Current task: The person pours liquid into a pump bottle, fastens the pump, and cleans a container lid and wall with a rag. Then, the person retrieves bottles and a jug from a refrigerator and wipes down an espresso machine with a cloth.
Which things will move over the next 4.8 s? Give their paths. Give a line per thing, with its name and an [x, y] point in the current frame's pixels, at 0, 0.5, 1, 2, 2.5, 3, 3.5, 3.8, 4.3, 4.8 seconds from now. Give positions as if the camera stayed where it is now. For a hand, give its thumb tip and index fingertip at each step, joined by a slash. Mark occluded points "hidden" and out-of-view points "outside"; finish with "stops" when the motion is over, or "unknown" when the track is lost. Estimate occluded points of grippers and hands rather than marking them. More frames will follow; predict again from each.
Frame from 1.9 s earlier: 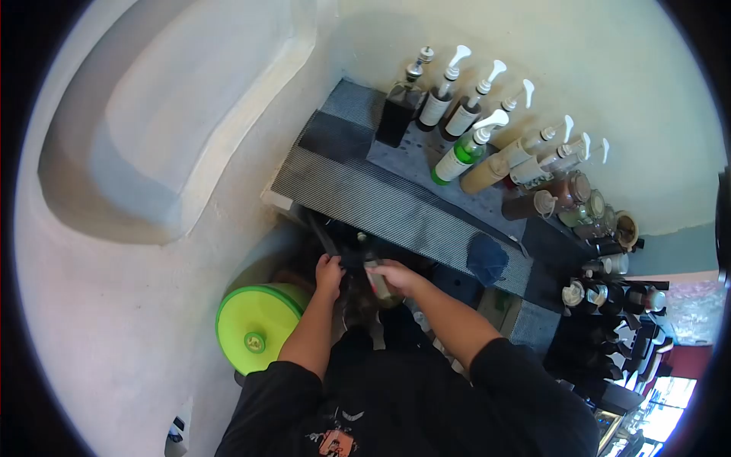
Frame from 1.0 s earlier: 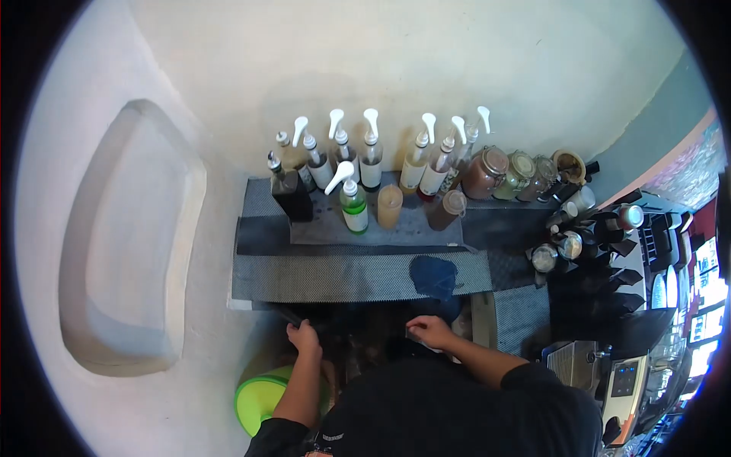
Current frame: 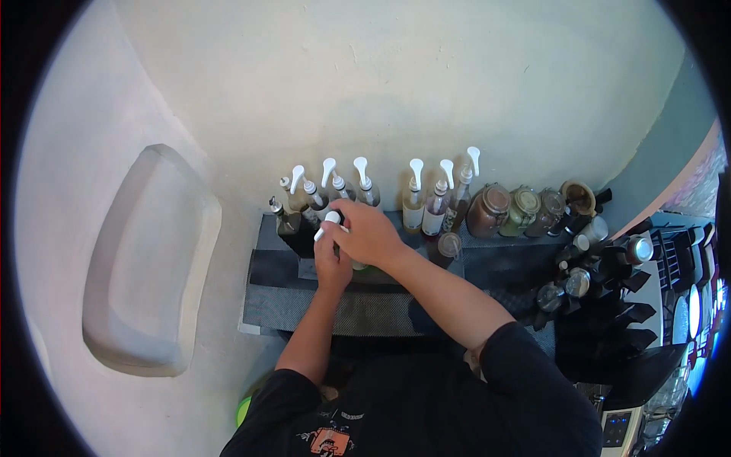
green syrup bottle with white pump: [346, 242] [349, 245] [347, 243] [350, 244] [350, 246] [350, 246] [350, 245] [356, 242] [376, 232] [394, 206]
tan sauce squeeze bottle: [387, 247] [387, 247] [387, 247] [387, 247] [387, 247] [387, 247] [386, 245] [410, 246] stops
dark blue rag: [424, 315] [424, 315] [424, 315] [424, 315] [423, 311] [377, 303] [404, 299] stops
left hand: [349, 239]/[340, 226] [350, 247]/[340, 224] [361, 247]/[351, 230] [357, 262]/[346, 225] [362, 292]/[342, 276] [362, 302]/[358, 282] [344, 242]/[339, 226] [353, 236]/[349, 223] [374, 220]/[369, 206] [393, 196]/[386, 182]
right hand: [334, 230]/[339, 211] [335, 238]/[345, 221] [332, 233]/[350, 230] [348, 228]/[355, 221] [424, 312]/[420, 295] [383, 299]/[374, 287] [379, 254]/[391, 224] [398, 254]/[417, 226] [408, 304]/[421, 278] unknown

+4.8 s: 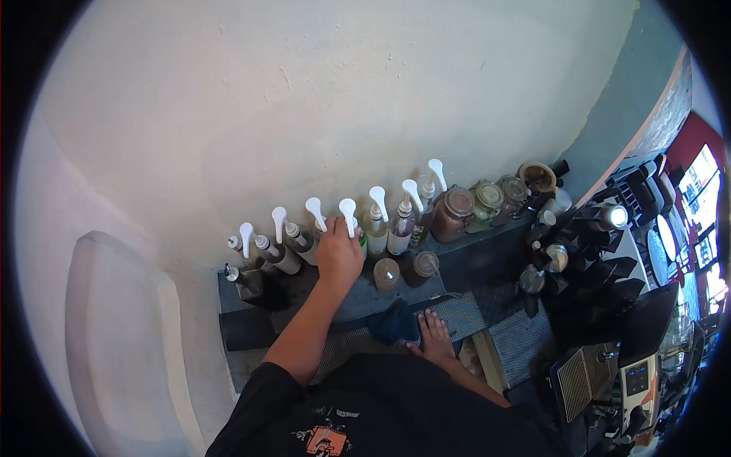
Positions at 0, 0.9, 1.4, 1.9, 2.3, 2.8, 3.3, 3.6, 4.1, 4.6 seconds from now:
dark blue rag: [393, 323] [393, 323] [402, 322] [411, 346] [384, 374] [367, 432] outside outside outside outside
left hand: [357, 232]/[345, 218] [367, 262]/[357, 234] [393, 332]/[390, 319] [408, 356]/[405, 349] [381, 388]/[378, 384] outside outside outside stops

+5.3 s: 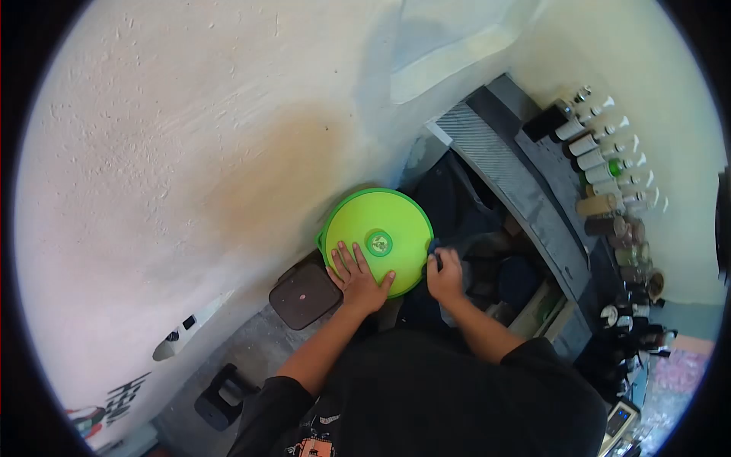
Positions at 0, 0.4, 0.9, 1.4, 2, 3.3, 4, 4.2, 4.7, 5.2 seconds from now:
dark blue rag: [435, 251] [427, 221] [381, 266] [401, 269] [486, 258] [547, 204] stops
round lime green lid: [378, 242] [378, 242] [378, 242] [378, 242] [378, 242] [472, 182] [506, 159] [513, 153] [418, 215] [370, 245]
left hand: [392, 276]/[351, 245] [361, 285]/[325, 243] [346, 294]/[322, 244] [351, 288]/[327, 244] [351, 287]/[323, 239] [442, 210]/[420, 181] [371, 279]/[325, 258] [373, 278]/[326, 257] [341, 261]/[318, 258] [327, 256]/[327, 261]
right hand: [431, 257]/[435, 250] [414, 248]/[428, 230] [349, 291]/[349, 276] [394, 301]/[385, 293] [521, 254]/[518, 247] [513, 217]/[512, 199] [523, 186]/[508, 189] [531, 181]/[523, 175] [466, 222]/[455, 214] [422, 253]/[426, 227]

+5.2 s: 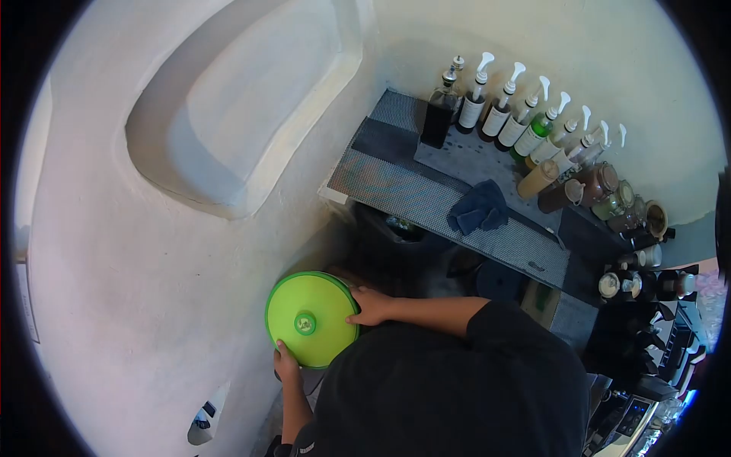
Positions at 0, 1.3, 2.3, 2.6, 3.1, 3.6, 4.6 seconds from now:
dark blue rag: [479, 207] [333, 156] [325, 179] [317, 201] [325, 167] [301, 177] [284, 261]
left hand: [276, 341]/[284, 342] [329, 327]/[287, 297] unknown
right hand: [347, 318]/[350, 290] [328, 155]/[337, 153] [331, 165]/[335, 162] [325, 180]/[329, 179] [329, 155]/[333, 158] [303, 167]/[309, 161] [279, 253]/[291, 242]

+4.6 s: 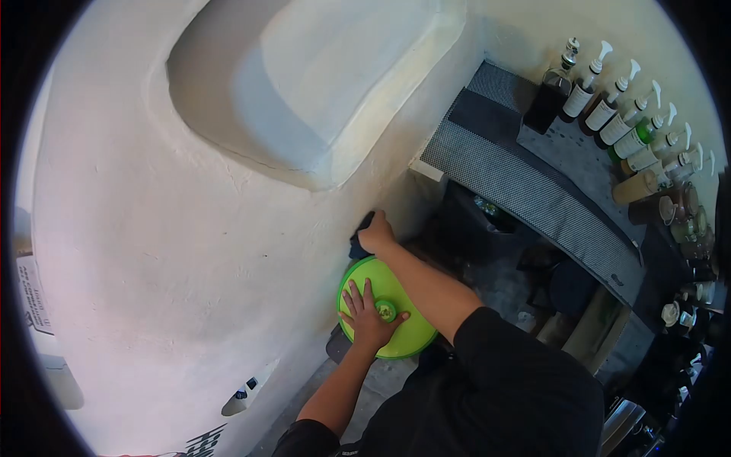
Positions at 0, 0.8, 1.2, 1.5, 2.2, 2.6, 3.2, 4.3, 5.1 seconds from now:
dark blue rag: [362, 238] [282, 247] [278, 244] [287, 255] [280, 256] [280, 258] [283, 264] [320, 230] [338, 239]
left hand: [407, 317]/[366, 282] [401, 316]/[367, 283] [397, 327]/[373, 290] [389, 334]/[359, 301] stops
right hand: [358, 230]/[373, 218] [275, 255]/[289, 229] [269, 261]/[277, 240] [287, 262]/[295, 243] [274, 265]/[269, 260] [276, 266]/[268, 261] [275, 267]/[270, 263] [318, 207]/[324, 200] [333, 222]/[339, 214]

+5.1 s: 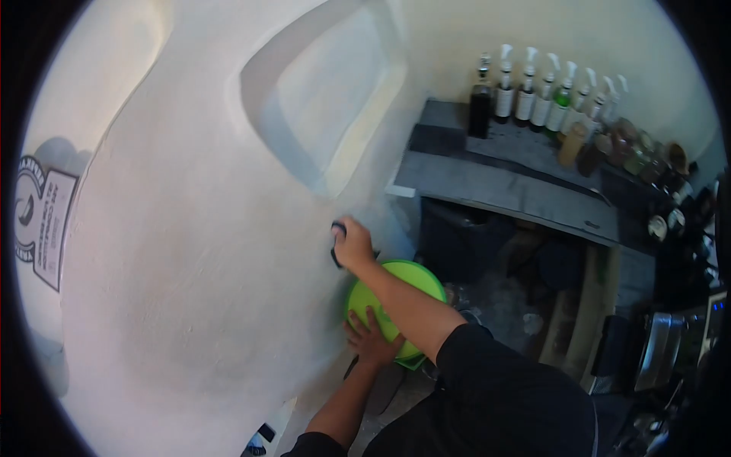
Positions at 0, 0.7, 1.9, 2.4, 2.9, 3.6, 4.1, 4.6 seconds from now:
dark blue rag: [340, 242] [475, 314] [567, 228] [561, 235] [558, 224] [563, 214] [558, 218] [588, 220]
left hand: [406, 338]/[367, 308] [395, 331]/[362, 306] [566, 212]/[559, 211] [549, 237]/[543, 231] [559, 234]/[557, 224] [554, 198]/[548, 195] [539, 210]/[534, 205] [559, 210]/[554, 205]
right hand: [335, 227]/[339, 221] [478, 296]/[474, 292] [571, 244]/[564, 220] [572, 226]/[570, 223] [569, 227]/[561, 221] [569, 224]/[573, 217] [567, 217]/[575, 213] [611, 199]/[598, 195]

